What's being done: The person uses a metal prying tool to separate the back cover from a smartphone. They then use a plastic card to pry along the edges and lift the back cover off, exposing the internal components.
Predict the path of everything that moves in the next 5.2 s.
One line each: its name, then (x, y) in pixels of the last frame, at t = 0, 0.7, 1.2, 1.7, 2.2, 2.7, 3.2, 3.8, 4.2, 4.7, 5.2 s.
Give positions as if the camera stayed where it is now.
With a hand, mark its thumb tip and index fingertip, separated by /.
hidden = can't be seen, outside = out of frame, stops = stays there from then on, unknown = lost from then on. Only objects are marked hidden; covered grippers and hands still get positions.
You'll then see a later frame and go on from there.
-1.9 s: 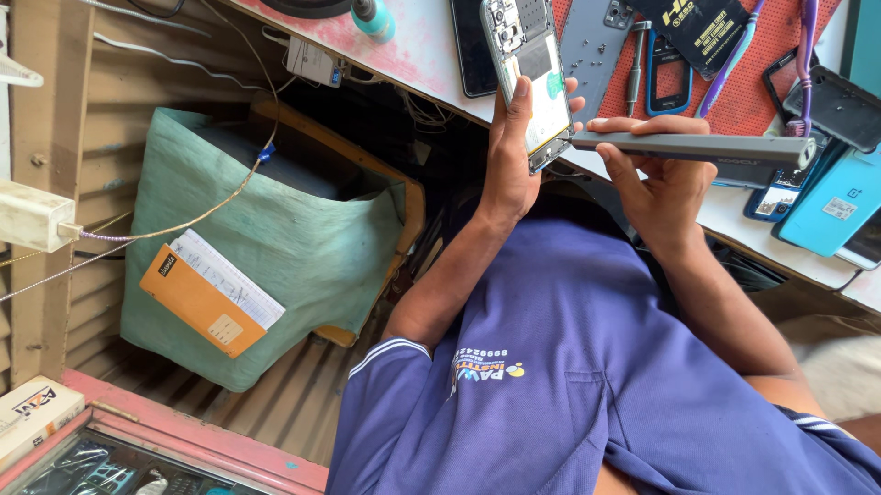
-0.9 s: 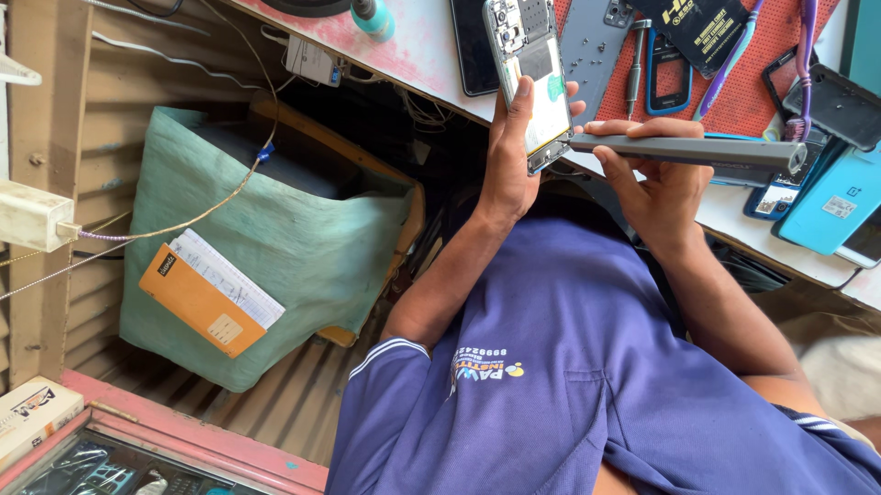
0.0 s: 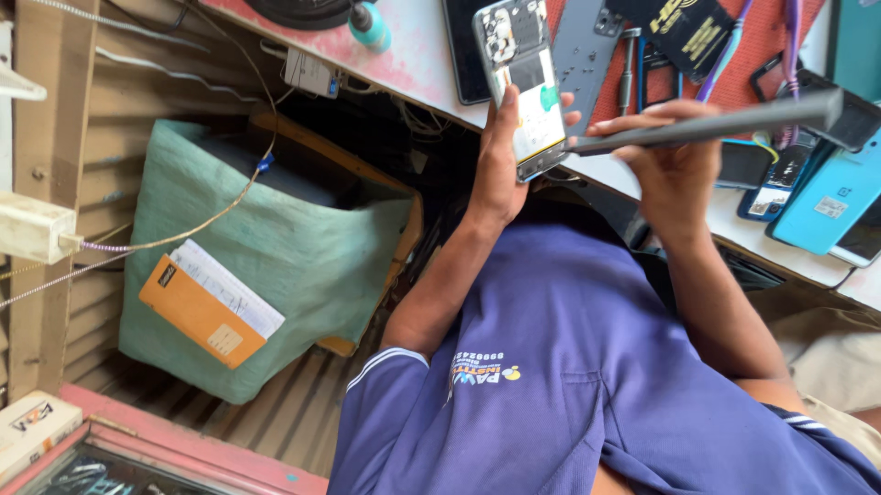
silver-edged smartphone with exposed back: (526, 88) (471, 149) (448, 121) (470, 25) (462, 30) (478, 164) (519, 146) (585, 125) (582, 120) (766, 103) outside
grey electric screwdriver: (709, 128) (791, 4) (813, 26) stops
black smartphone: (464, 52) (464, 52) (464, 52) (500, 5) stops
left hand: (505, 95)/(540, 75) (461, 169)/(478, 118) (450, 129)/(447, 81) (476, 23)/outside (470, 32)/(463, 2) (493, 175)/(462, 137) (487, 154)/(477, 132) (364, 103)/(365, 91) (554, 171)/(529, 113) (663, 185)/(689, 141) (811, 207)/(864, 166)
right hand: (623, 137)/(664, 106) (675, 70)/(691, 46) outside outside outside (522, 209)/(506, 189) (542, 198)/(540, 168) (597, 183)/(597, 151) (596, 182)/(597, 143) (722, 174)/(724, 134) (829, 190)/(834, 148)

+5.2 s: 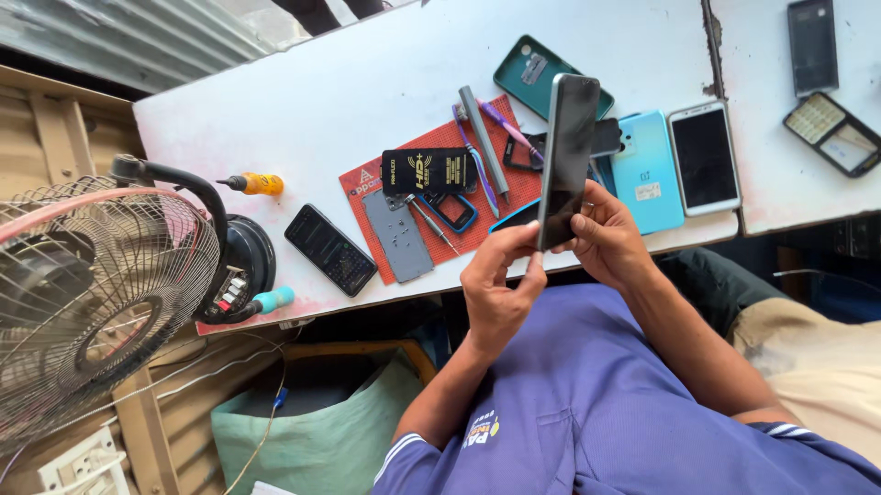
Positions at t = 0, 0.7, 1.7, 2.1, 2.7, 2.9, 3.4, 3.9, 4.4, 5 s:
silver-edged smartphone with exposed back: (567, 161) (553, 218) (548, 287) (548, 285) (544, 287) (544, 289) (548, 287) (541, 276) (466, 246) (492, 233)
left hand: (541, 254)/(534, 222) (520, 245)/(518, 222) (481, 306)/(495, 290) (481, 305)/(495, 288) (478, 305)/(490, 293) (481, 307)/(491, 296) (480, 305)/(493, 296) (466, 286)/(476, 276) (408, 250)/(409, 235) (393, 229)/(397, 214)
right hand: (577, 217)/(564, 187) (585, 213)/(576, 196) (602, 281)/(589, 257) (607, 277)/(594, 253) (603, 281)/(587, 258) (602, 281)/(586, 259) (606, 280)/(588, 259) (594, 279)/(578, 251) (496, 252)/(484, 223) (523, 243)/(516, 213)

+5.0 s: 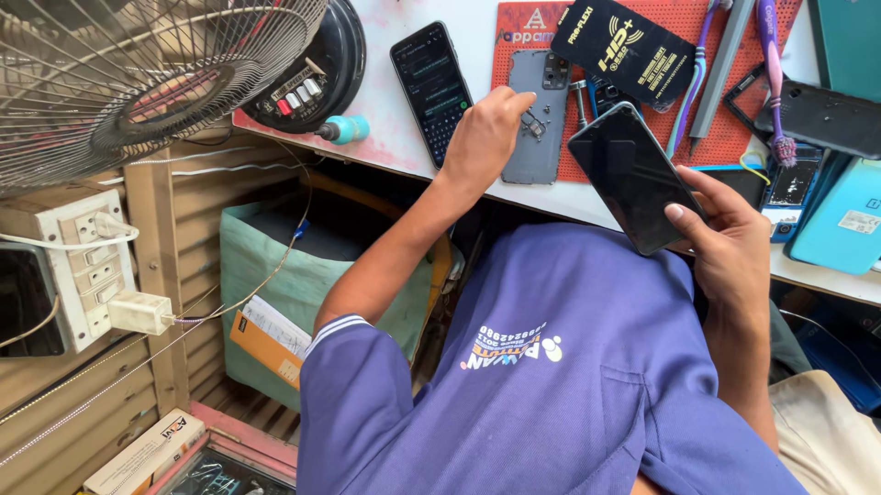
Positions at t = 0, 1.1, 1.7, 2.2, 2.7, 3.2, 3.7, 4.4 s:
silver-edged smartphone with exposed back: (635, 177) (602, 106) (587, 128) (594, 129) (597, 131) (609, 132) (631, 131) (654, 117)
left hand: (516, 111)/(531, 94) (606, 187)/(593, 135) (603, 188)/(600, 148) (615, 187)/(608, 143) (621, 194)/(614, 156) (633, 202)/(629, 172) (647, 203)/(642, 158) (487, 135)/(443, 111)
right hand: (668, 209)/(679, 168) (660, 209)/(656, 180) (645, 199)/(665, 163) (653, 202)/(682, 161) (668, 196)/(686, 166) (687, 198)/(703, 176) (716, 194)/(727, 174) (726, 200)/(735, 173)

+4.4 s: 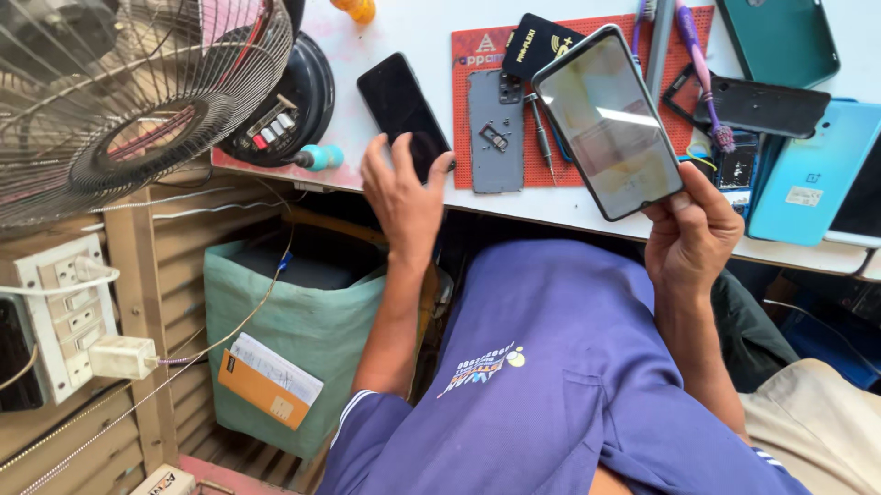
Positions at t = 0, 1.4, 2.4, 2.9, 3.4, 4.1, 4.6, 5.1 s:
silver-edged smartphone with exposed back: (607, 124) (578, 208) (606, 231) (620, 247) (623, 256) (673, 285) (582, 184) (587, 170)
left hand: (455, 153)/(411, 134) (588, 184)/(545, 152) (626, 193)/(619, 161) (637, 219)/(648, 179) (653, 261)/(665, 198) (680, 313)/(709, 201) (582, 153)/(571, 104) (592, 139)/(570, 92)
right hand: (684, 194)/(688, 167) (646, 262)/(640, 246) (626, 295)/(625, 268) (653, 243)/(658, 218) (679, 220)/(675, 200) (719, 285)/(690, 252) (628, 275)/(614, 233) (623, 258)/(625, 217)

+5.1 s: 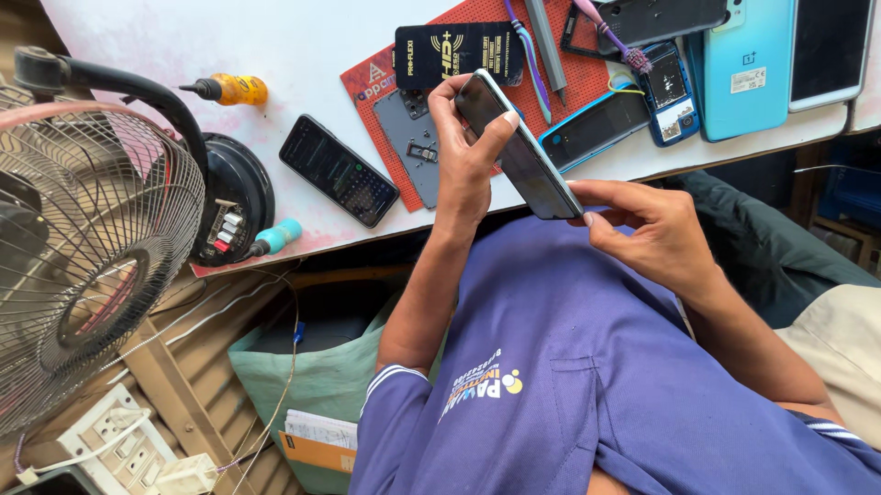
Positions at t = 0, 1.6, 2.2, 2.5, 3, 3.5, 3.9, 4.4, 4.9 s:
silver-edged smartphone with exposed back: (519, 147) (723, 356) (563, 293) (519, 263) (481, 220) (548, 191) (613, 207) (654, 241) (635, 239)
flat metal prying tool: hidden outside outside outside (832, 153) (825, 273) outside outside outside
left hand: (509, 117)/(473, 79) (740, 370)/(801, 326) (582, 227)/(583, 209) (530, 204)/(535, 172) (479, 157)/(471, 135) (553, 120)/(543, 106) (627, 166)/(620, 142) (671, 224)/(673, 196) (651, 216)/(650, 194)
right hand: (590, 218)/(574, 178) (768, 359)/(763, 335) unknown

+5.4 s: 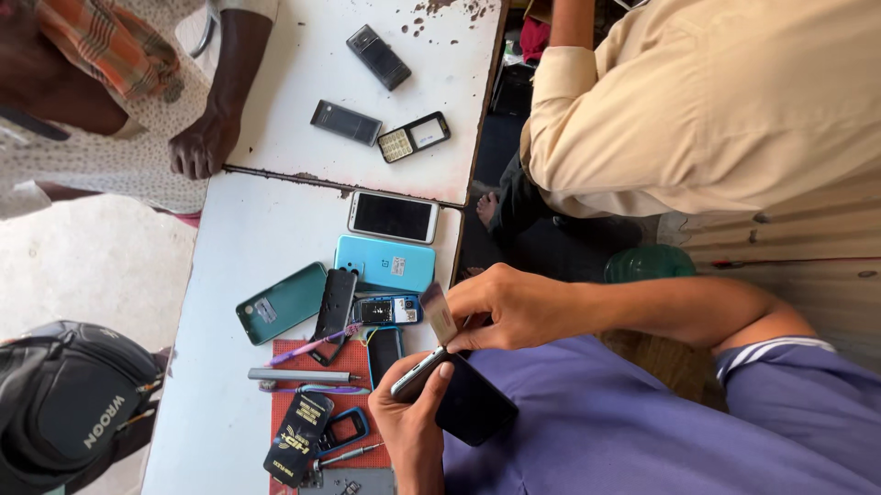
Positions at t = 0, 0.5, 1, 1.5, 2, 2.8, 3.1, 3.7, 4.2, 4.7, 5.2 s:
silver-edged smartphone with exposed back: (465, 399) (469, 399) (471, 401) (471, 390) (468, 395) (489, 390) (489, 382) (496, 386) (528, 413) (492, 443) (462, 438)
flat metal prying tool: (439, 315) (437, 312) (423, 340) (412, 324) (441, 332) (441, 340) (438, 347) (445, 348) (476, 410) (499, 395) (467, 404)
left hand: (447, 366)/(440, 357) (460, 368)/(451, 358) (469, 367)/(462, 357) (476, 364)/(462, 346) (479, 386)/(461, 369) (504, 385)/(487, 370) (507, 382)/(491, 366) (508, 401)/(495, 384) (534, 427)/(523, 407) (485, 457)/(456, 415) (431, 453)/(426, 447)
right hand: (458, 353)/(446, 339) (467, 356)/(466, 344) (470, 358)/(463, 344) (473, 346)/(460, 332) (492, 345)/(479, 339) (492, 358)/(477, 347) (489, 358)/(475, 349) (500, 363)/(486, 356) (530, 390)/(502, 392) (548, 356)/(513, 379) (515, 389)/(497, 384)

